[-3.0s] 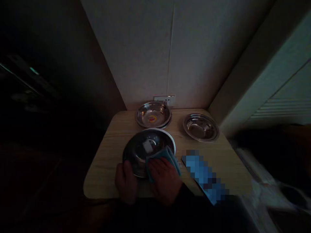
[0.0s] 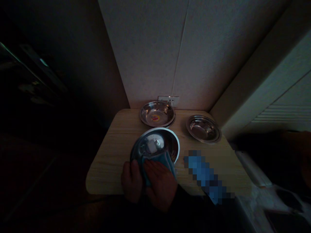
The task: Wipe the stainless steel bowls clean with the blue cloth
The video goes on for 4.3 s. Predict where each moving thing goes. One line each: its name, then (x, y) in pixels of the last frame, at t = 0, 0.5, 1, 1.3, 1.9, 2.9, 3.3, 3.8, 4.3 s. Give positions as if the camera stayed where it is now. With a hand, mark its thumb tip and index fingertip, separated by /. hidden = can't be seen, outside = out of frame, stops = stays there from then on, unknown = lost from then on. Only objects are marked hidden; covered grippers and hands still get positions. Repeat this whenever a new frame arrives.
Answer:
blue cloth: (159, 165) (156, 166) (156, 167) (170, 161) (169, 161) (158, 163) (156, 152) (155, 154) (151, 156)
left hand: (134, 160)/(135, 170) (134, 160)/(134, 170) (133, 159)/(134, 169) (135, 160)/(136, 171) (138, 155)/(138, 164) (133, 159)/(135, 154) (134, 159)/(135, 154) (134, 158)/(137, 154) (133, 156)/(136, 153)
right hand: (148, 185)/(143, 164) (147, 190)/(142, 165) (147, 180)/(140, 168) (158, 178)/(152, 168) (159, 176)/(155, 163) (149, 182)/(142, 165) (148, 166)/(143, 151) (147, 167)/(141, 155) (145, 168)/(138, 157)

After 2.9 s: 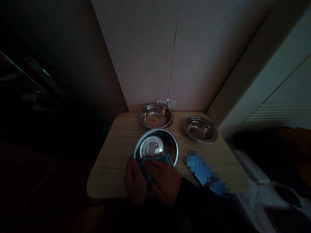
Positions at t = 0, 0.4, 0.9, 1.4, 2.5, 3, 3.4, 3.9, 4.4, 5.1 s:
blue cloth: (157, 164) (155, 154) (155, 156) (151, 158) (157, 161) (170, 152) (167, 153) (174, 156) (172, 159) (163, 167)
left hand: (133, 162)/(135, 157) (134, 162)/(135, 157) (134, 160)/(136, 156) (133, 159)/(136, 156) (135, 162)/(137, 158) (138, 161)/(139, 157) (139, 160)/(140, 156) (140, 161)/(140, 156) (141, 164)/(141, 159) (137, 163)/(138, 159)
right hand: (150, 184)/(142, 167) (147, 168)/(142, 154) (147, 169)/(141, 158) (145, 170)/(138, 160) (152, 179)/(143, 167) (161, 165)/(156, 154) (160, 165)/(155, 154) (161, 166)/(160, 155) (164, 175)/(161, 165) (160, 186)/(151, 170)

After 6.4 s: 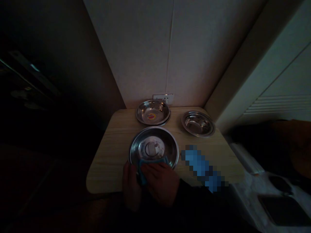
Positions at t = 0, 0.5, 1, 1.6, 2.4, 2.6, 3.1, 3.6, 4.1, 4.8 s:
large steel bowl with white label: (154, 151) (155, 150) (155, 152) (156, 151) (157, 146) (157, 147) (156, 146) (161, 150) stops
blue cloth: (153, 168) (152, 167) (152, 168) (156, 167) (157, 159) (158, 160) (155, 159) (166, 162) (169, 161) (171, 163)
left hand: (131, 165)/(133, 160) (134, 163)/(133, 159) (133, 161)/(135, 157) (134, 153)/(137, 151) (136, 157)/(138, 153) (137, 157)/(139, 154) (137, 158)/(141, 157) (138, 159)/(142, 158) (137, 161)/(139, 157) (138, 158)/(133, 151)
right hand: (144, 182)/(139, 168) (147, 182)/(142, 166) (146, 185)/(142, 167) (146, 183)/(142, 166) (146, 171)/(144, 157) (148, 173)/(145, 159) (146, 171)/(141, 158) (156, 175)/(150, 164) (162, 174)/(155, 167) (162, 172)/(156, 166)

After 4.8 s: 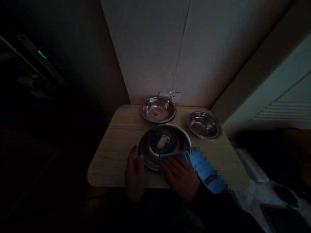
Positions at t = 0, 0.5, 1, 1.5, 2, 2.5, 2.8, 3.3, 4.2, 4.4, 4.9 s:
large steel bowl with white label: (165, 148) (161, 147) (163, 150) (163, 151) (164, 152) (163, 154) (165, 158) (166, 158) (167, 158) (167, 158) (168, 156)
blue cloth: (174, 163) (175, 161) (176, 163) (174, 163) (174, 169) (161, 151) (163, 152) (153, 163) (150, 148) (148, 158) (153, 153)
left hand: (142, 155)/(137, 147) (140, 158)/(136, 148) (142, 158)/(138, 146) (142, 157)/(139, 145) (141, 153)/(140, 142) (140, 154)/(140, 146) (138, 154)/(143, 153) unknown
right hand: (165, 172)/(159, 165) (166, 173)/(160, 166) (166, 175)/(159, 168) (168, 174)/(161, 167) (164, 181)/(158, 171) (151, 156)/(147, 148) (157, 158)/(152, 153) (145, 175)/(138, 164) (149, 161)/(142, 148) (150, 167)/(140, 152) (154, 164)/(147, 149)

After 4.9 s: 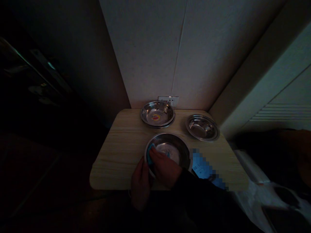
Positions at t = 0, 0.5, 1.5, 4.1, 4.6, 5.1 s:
blue cloth: (153, 156) (161, 154) (167, 151) (157, 164) (153, 159) (154, 147)
left hand: (147, 160)/(148, 155) (150, 163)/(149, 159) (149, 151)/(152, 150) (136, 152)/(151, 155) (140, 152)/(152, 157) (143, 153)/(153, 155)
right hand: (155, 166)/(147, 151) (167, 160)/(159, 157) (160, 154)/(156, 152) (157, 173)/(144, 168) (152, 170)/(142, 163) (153, 160)/(145, 149)

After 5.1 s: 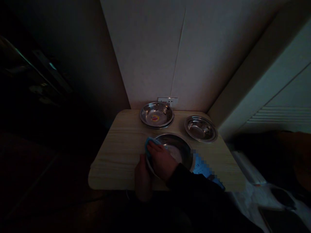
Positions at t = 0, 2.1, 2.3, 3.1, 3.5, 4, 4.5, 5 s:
large steel bowl with white label: (170, 159) hidden (166, 157) (161, 154) (162, 156) (160, 157) (158, 158) (157, 158)
blue cloth: (153, 148) (151, 159) (156, 163) (156, 168) (175, 163) (171, 161) (174, 152) (178, 141)
right hand: (152, 160)/(144, 149) (148, 175)/(140, 172) (150, 181)/(142, 176) (155, 180)/(147, 167) (166, 175)/(157, 168) (165, 176)/(158, 172) unknown

